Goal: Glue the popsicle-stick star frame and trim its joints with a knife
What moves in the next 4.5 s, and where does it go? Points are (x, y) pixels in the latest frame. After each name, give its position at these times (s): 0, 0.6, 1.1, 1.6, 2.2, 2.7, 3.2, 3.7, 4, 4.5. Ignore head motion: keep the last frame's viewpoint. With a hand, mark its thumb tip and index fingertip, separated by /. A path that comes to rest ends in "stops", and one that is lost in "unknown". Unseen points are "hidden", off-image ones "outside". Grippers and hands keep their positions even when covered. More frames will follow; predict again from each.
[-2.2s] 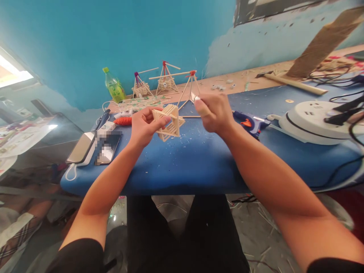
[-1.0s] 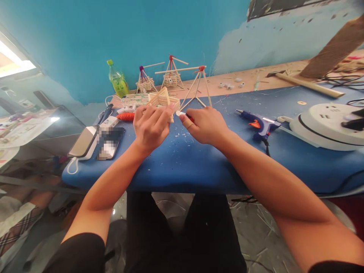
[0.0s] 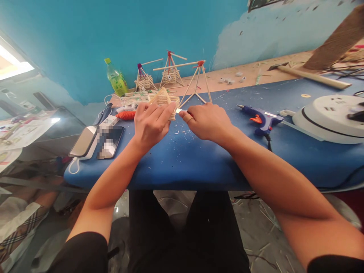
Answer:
wooden stick star frame: (164, 102) (163, 103) (166, 105) (167, 102) (163, 95) (169, 102) (171, 109) (173, 110) (174, 111) (166, 104)
red utility knife: (185, 114) (188, 109) (203, 107) (204, 108) (203, 123) (201, 125) (199, 129) stops
left hand: (167, 117)/(174, 105) (164, 118)/(174, 107) (168, 115)/(169, 101) (172, 117)/(163, 97) (160, 109)/(159, 101) (167, 115)/(164, 106) (170, 120)/(169, 110) (171, 124)/(167, 109) (173, 127)/(169, 112) (166, 119)/(159, 107)
right hand: (178, 112)/(190, 124) (186, 107)/(195, 118) (191, 94)/(198, 109) (193, 106)/(191, 110) (180, 108)/(190, 117) (176, 114)/(187, 124) (173, 121)/(186, 128) (177, 121)/(188, 131) (178, 123)/(190, 131) (178, 126)/(191, 133)

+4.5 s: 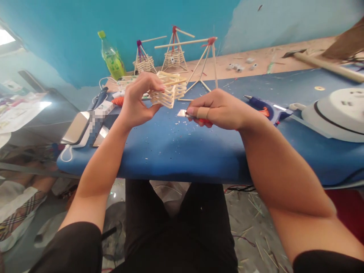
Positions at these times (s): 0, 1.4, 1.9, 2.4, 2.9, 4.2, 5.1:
wooden stick star frame: (168, 89) (178, 99) (171, 89) (175, 91) (175, 92) (173, 83) (177, 95)
red utility knife: (205, 121) (206, 122) (208, 110) (206, 109) (203, 110) (209, 104) (201, 122)
left hand: (167, 107)/(160, 93) (174, 115)/(172, 99) (167, 106)/(161, 92) (173, 109)/(168, 95) (176, 107)/(171, 101) (171, 103)/(165, 80) (176, 109)/(172, 97)
right hand: (180, 115)/(194, 124) (181, 116)/(193, 124) (185, 106)/(202, 108) (177, 111)/(185, 110) (180, 114)/(190, 114) (182, 103)/(194, 105) (185, 115)/(189, 124)

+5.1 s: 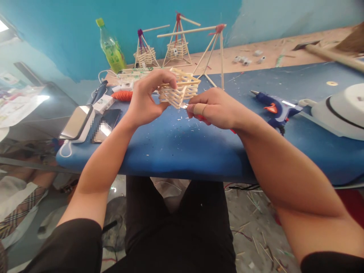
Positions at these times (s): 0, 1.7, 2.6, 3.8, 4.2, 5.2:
wooden stick star frame: (180, 88) (170, 101) (163, 87) (179, 86) (181, 104) (173, 96)
red utility knife: (205, 118) (204, 103) (205, 88) (210, 94) (213, 90) (203, 93)
left hand: (179, 104)/(174, 91) (177, 100)/(168, 89) (175, 95)/(166, 84) (173, 90)/(166, 80) (192, 112)/(186, 99) (186, 89)/(172, 92)
right hand: (188, 110)/(192, 120) (187, 83)/(198, 97) (189, 91)/(200, 96) (185, 98)/(189, 80) (179, 102)/(191, 85) (188, 95)/(198, 100)

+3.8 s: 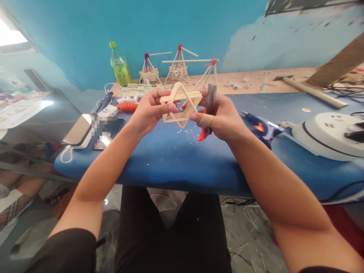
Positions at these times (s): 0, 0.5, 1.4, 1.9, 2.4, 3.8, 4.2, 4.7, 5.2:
wooden stick star frame: (181, 105) (182, 120) (175, 112) (176, 116) (172, 120) (174, 111) (175, 106) (178, 107) (179, 109)
red utility knife: (208, 114) (209, 111) (201, 112) (200, 113) (201, 116) (199, 109) (200, 109) (203, 109) (205, 107)
left hand: (176, 108)/(170, 98) (192, 127)/(186, 116) (187, 107)/(175, 109) (188, 108)/(173, 115) (184, 113)/(165, 119) (182, 108)/(174, 108) (186, 107)/(176, 101) (192, 113)/(179, 98) (191, 111)/(180, 99)
right hand: (186, 116)/(190, 100) (181, 119)/(191, 104) (189, 113)/(197, 117) (187, 114)/(191, 116) (185, 117)/(187, 115) (188, 109)/(194, 115) (189, 108)/(189, 105) (191, 107)/(189, 106) (194, 106)/(191, 105)

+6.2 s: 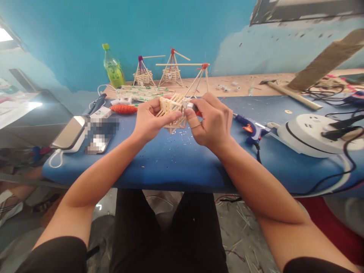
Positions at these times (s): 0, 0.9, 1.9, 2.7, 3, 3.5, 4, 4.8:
wooden stick star frame: (173, 112) (174, 114) (162, 101) (165, 102) (165, 103) (164, 103) (163, 103) (161, 102)
red utility knife: (197, 111) (198, 110) (193, 112) (193, 113) (193, 113) (192, 113) (192, 113) (200, 100)
left hand: (186, 116)/(175, 104) (184, 116)/(175, 105) (169, 111)/(165, 89) (162, 112)/(172, 93) (165, 114)/(173, 94) (165, 116)/(174, 93) (164, 114)/(174, 94) (170, 113)/(169, 95)
right hand: (186, 109)/(185, 108) (187, 108)/(188, 109) (185, 110)/(184, 112) (181, 111)/(184, 115) (182, 111)/(184, 117) (181, 112)/(185, 117) (181, 111)/(186, 116) (199, 97)/(201, 109)

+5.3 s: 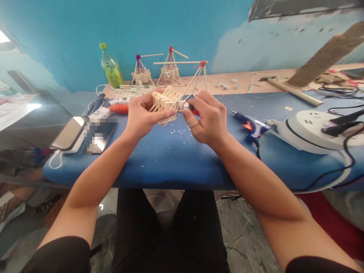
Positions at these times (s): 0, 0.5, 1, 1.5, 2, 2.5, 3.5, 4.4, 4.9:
wooden stick star frame: (166, 105) (166, 107) (168, 119) (172, 118) (171, 113) (169, 114) (153, 132) stops
left hand: (178, 113)/(170, 101) (178, 114)/(170, 102) (170, 106)/(166, 115) (173, 105)/(171, 108) (179, 107)/(169, 101) (177, 107)/(170, 107) (163, 121)/(155, 125) (175, 116)/(178, 118) (160, 126)/(150, 119)
right hand: (182, 109)/(184, 113) (185, 104)/(189, 111) (189, 111)/(193, 117) (189, 114)/(191, 118) (183, 111)/(191, 115) (181, 109)/(185, 113) (189, 104)/(191, 120) (188, 99)/(186, 116) (177, 115)/(187, 121)

